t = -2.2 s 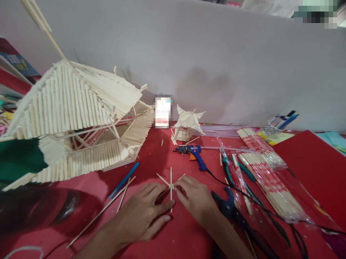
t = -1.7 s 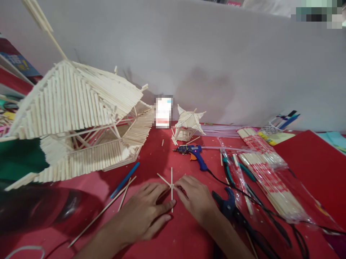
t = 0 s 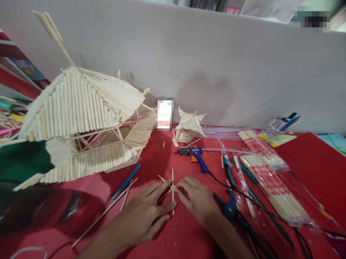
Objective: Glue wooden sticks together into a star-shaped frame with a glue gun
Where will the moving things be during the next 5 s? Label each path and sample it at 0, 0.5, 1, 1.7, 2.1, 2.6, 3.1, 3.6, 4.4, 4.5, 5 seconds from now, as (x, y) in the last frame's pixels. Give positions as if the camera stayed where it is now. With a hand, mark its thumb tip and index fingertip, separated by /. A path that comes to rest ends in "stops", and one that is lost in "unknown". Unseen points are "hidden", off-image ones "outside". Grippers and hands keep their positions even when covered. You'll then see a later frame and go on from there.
blue cutting pliers: (231, 210) (231, 210) (231, 210) (231, 210) (231, 210) (231, 210) (231, 210) (230, 221) (227, 199) (226, 199) (207, 185)
left hand: (167, 215)/(179, 206) (167, 215)/(178, 206) (167, 214)/(178, 207) (149, 192)/(149, 196) (137, 211)/(142, 207) (136, 199)/(151, 193) (152, 194)/(160, 188) (153, 195)/(161, 189) (152, 199)/(158, 194) (151, 200)/(157, 194) (153, 202)/(158, 195)
right hand: (178, 188)/(176, 191) (178, 188)/(176, 191) (183, 190)/(181, 193) (184, 196)/(182, 199) (203, 177)/(202, 181) (218, 180)/(217, 185) (219, 206)/(230, 205) (226, 211)/(228, 211) (233, 193)/(208, 171) (236, 195)/(210, 174) (213, 185)/(198, 180)

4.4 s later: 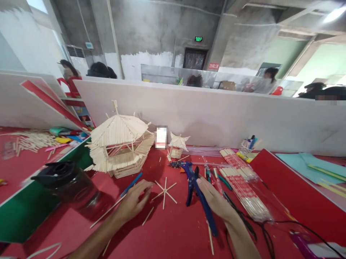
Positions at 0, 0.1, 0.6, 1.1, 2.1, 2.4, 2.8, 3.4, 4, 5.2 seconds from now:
blue cutting pliers: (195, 186) (195, 186) (187, 182) (188, 183) (192, 180) (178, 189) (174, 198) (171, 200) (170, 201) (167, 201)
left hand: (150, 190)/(155, 189) (150, 189)/(154, 189) (151, 191)/(155, 190) (150, 192)/(154, 190) (154, 193)/(157, 193) (152, 191)/(154, 187) (157, 189)/(156, 184) (160, 195)/(160, 191) (161, 197)/(160, 192) (158, 196)/(160, 196)
right hand: (196, 179)/(189, 174) (197, 180)/(190, 175) (189, 180)/(183, 182) (192, 178)/(185, 183) (199, 175)/(185, 177) (180, 197)/(177, 181) (174, 203)/(167, 197) (172, 206)/(168, 206) (172, 208)/(169, 209) (169, 205)/(171, 210)

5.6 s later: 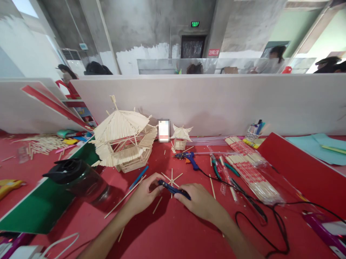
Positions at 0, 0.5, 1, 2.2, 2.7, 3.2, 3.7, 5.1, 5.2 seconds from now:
blue cutting pliers: (174, 189) (174, 189) (166, 189) (154, 188) (152, 186) (150, 185) (159, 186) (206, 186) (206, 186)
left hand: (164, 185)/(166, 183) (165, 186)/(167, 185) (157, 184)/(163, 182) (152, 181)/(154, 180) (149, 178)/(150, 178) (145, 176)/(146, 179) (146, 175)/(149, 180) (160, 184)/(161, 189) (160, 184)/(161, 188)
right hand: (176, 193)/(178, 197) (175, 195)/(178, 196) (172, 190)/(175, 190) (165, 180)/(174, 182) (160, 178)/(173, 179) (157, 182)/(169, 176) (165, 185)/(176, 184) (190, 161)/(196, 160) (191, 160)/(196, 159)

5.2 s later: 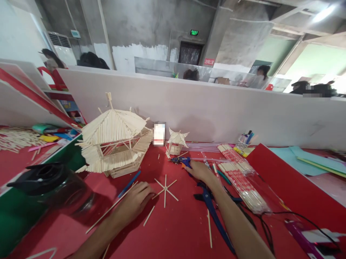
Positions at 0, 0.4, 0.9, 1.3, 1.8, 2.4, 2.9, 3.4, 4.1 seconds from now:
blue hot glue gun: (184, 162) (197, 149) (196, 174) (187, 193) (186, 197) (184, 199) stops
left hand: (154, 192)/(154, 197) (155, 194)/(157, 197) (154, 196)/(159, 197) (155, 198)/(162, 196) (156, 198)/(162, 195) (154, 196)/(159, 194) (154, 197)/(159, 196) stops
right hand: (186, 167)/(190, 166) (202, 157)/(202, 150) (190, 178)/(187, 176) (184, 200)/(184, 190) (183, 204)/(188, 204) (181, 206)/(189, 206) (182, 198)/(190, 204) stops

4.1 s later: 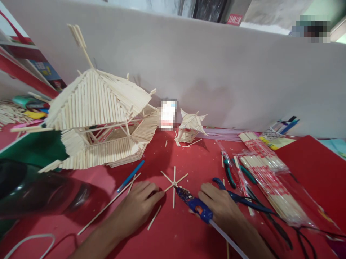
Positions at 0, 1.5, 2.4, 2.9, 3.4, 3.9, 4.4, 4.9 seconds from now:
blue hot glue gun: (196, 205) (197, 204) (199, 203) (203, 199) (219, 175) (195, 152) (192, 153) (196, 153)
left hand: (159, 198)/(165, 195) (159, 198)/(166, 196) (158, 199)/(165, 197) (158, 199)/(164, 197) (156, 198)/(164, 196) (156, 197)/(164, 195) (159, 194)/(166, 193) (182, 183)/(184, 183)
right hand: (195, 200)/(203, 207) (194, 202)/(204, 207) (192, 207)/(200, 205) (198, 199)/(203, 206) (217, 187)/(219, 188) (198, 161)/(199, 158) (197, 165)/(196, 159) (182, 180)/(178, 181)

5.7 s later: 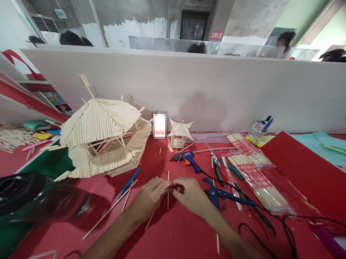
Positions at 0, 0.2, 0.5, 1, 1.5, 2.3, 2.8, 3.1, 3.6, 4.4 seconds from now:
left hand: (169, 190)/(172, 191) (168, 190)/(172, 191) (168, 191)/(172, 189) (166, 186)/(168, 187) (167, 188)/(171, 188) (168, 187)/(170, 187) (159, 195)/(163, 197) (156, 204)/(164, 200) stops

